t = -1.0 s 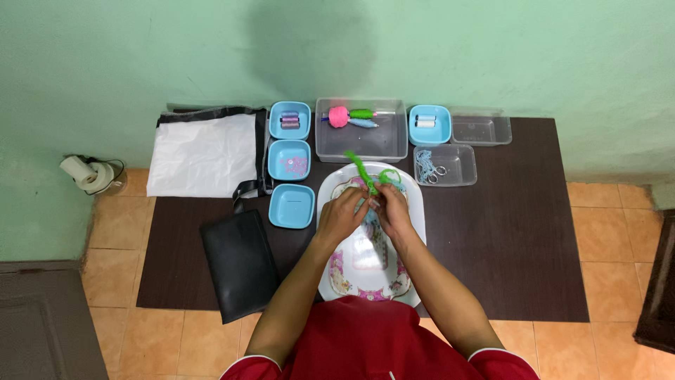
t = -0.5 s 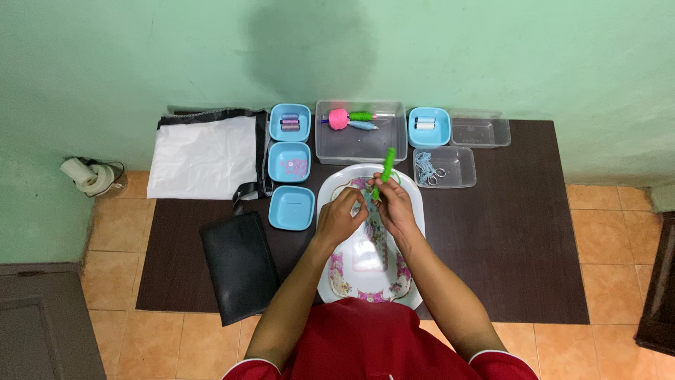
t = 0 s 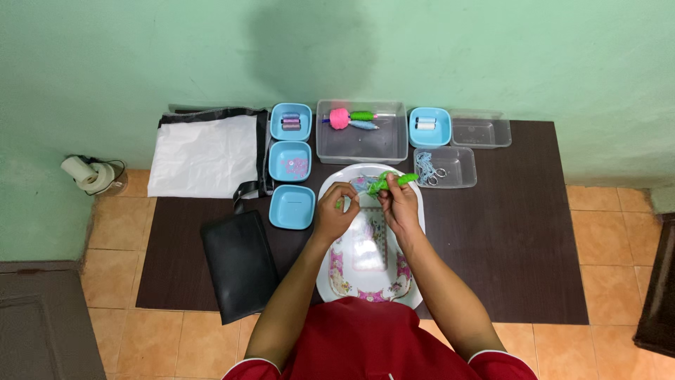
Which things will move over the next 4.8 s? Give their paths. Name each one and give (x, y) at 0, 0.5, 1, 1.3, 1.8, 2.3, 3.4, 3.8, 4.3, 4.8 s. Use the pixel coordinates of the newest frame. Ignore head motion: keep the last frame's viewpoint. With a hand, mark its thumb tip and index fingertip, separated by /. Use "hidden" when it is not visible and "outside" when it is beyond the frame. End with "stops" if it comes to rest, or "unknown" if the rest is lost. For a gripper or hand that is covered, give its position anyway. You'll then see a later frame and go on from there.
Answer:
green crocheted strip: (399, 180) (411, 185) (430, 192) (397, 212) (367, 236) (367, 230) (372, 252) (385, 252) (388, 251) (381, 269)
green crochet hook: (340, 204) (319, 198) (315, 184) hidden hidden hidden (353, 216) (345, 205) (355, 213) (368, 199)
left hand: (357, 199)/(352, 197) (329, 189)/(329, 190) (308, 183)/(312, 184) (319, 179)/(321, 181) (344, 188)/(342, 189) (335, 197)/(330, 197) (347, 196)/(361, 189) (345, 195)/(358, 189) (356, 196)/(360, 191) (349, 197)/(352, 189)
right hand: (390, 176)/(387, 178) (406, 174)/(402, 181) (426, 180)/(421, 188) (395, 203)/(401, 203) (355, 212)/(351, 203) (399, 179)/(394, 182) (366, 207)/(363, 192) (372, 207)/(366, 210) (393, 198)/(385, 202) (362, 226)/(359, 223)

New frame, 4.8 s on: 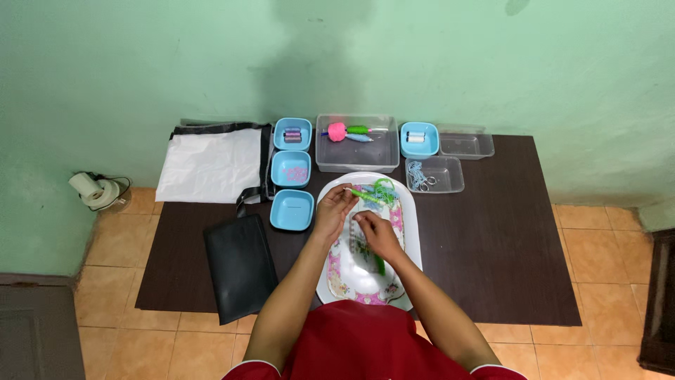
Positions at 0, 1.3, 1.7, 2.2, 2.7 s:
green crocheted strip: (378, 261) (369, 267) (378, 257) (363, 262) (372, 252)
green crochet hook: (365, 195) (357, 196) (359, 200) (352, 192) (353, 186)
left hand: (348, 193)/(351, 187) (342, 195)/(343, 188) (339, 194)/(342, 184) (335, 187)/(338, 179) (337, 183)/(339, 175)
right hand: (360, 219)/(357, 219) (357, 221)/(353, 213) (373, 210)/(369, 203) (377, 198)/(372, 196) (353, 213)/(353, 207)

